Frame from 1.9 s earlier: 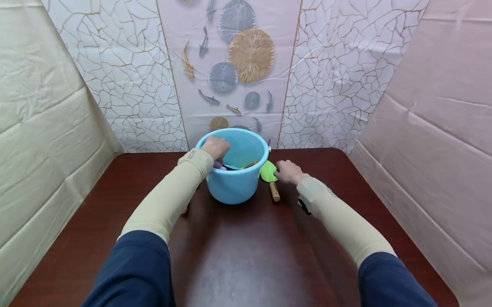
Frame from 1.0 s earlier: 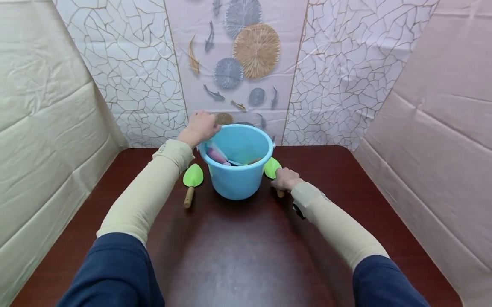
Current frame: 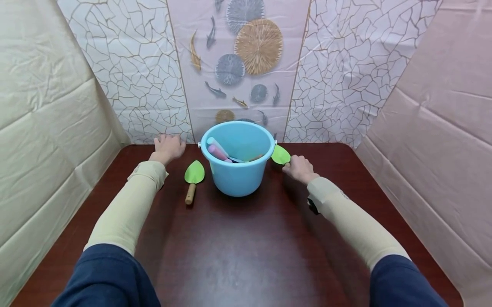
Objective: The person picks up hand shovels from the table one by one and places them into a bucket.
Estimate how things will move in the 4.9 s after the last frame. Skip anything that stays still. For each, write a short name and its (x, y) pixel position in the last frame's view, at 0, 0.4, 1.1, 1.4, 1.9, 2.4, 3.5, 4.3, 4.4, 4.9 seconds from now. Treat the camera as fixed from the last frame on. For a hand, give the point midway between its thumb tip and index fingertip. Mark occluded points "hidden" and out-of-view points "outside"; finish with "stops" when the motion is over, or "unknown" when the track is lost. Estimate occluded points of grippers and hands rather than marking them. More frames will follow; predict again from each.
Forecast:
green hand shovel with wooden handle: (287, 163) (289, 151) (286, 128) (281, 122) (268, 125) (262, 132) (252, 143) (253, 145) (253, 145) (250, 150)
right hand: (294, 168) (297, 158) (297, 135) (292, 130) (280, 130) (273, 136) (265, 144) (265, 144) (265, 144) (259, 147)

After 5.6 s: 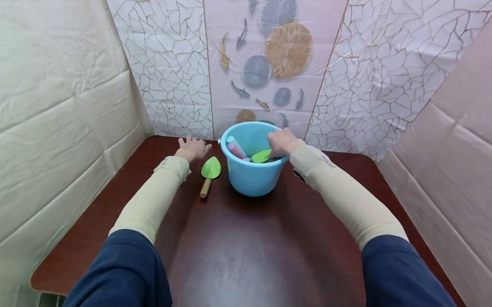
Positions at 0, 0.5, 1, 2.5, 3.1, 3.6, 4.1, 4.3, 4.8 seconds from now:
green hand shovel with wooden handle: (208, 177) (208, 177) (208, 177) (208, 177) (207, 177) (206, 177) (204, 171) (200, 167) (197, 161)
left hand: (212, 146) (213, 146) (210, 145) (206, 155) (211, 179) (213, 184) (208, 179) (204, 175) (201, 167)
right hand: (278, 152) (279, 152) (278, 151) (296, 125) (320, 148) (321, 154) (317, 158) stops

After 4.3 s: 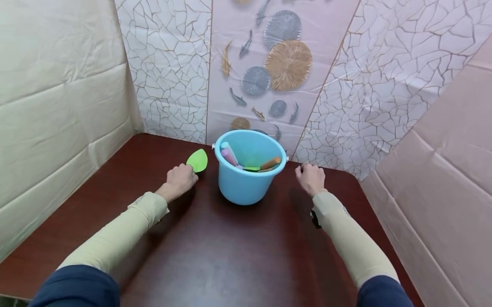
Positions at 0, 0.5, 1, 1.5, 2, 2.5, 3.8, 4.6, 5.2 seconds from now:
green hand shovel with wooden handle: (191, 170) (189, 163) (187, 152) (192, 138) (199, 126) (212, 124) (243, 144) (243, 153) (244, 156)
left hand: (196, 178) (195, 170) (192, 160) (195, 146) (203, 135) (214, 133) (245, 149) (245, 155) (247, 156)

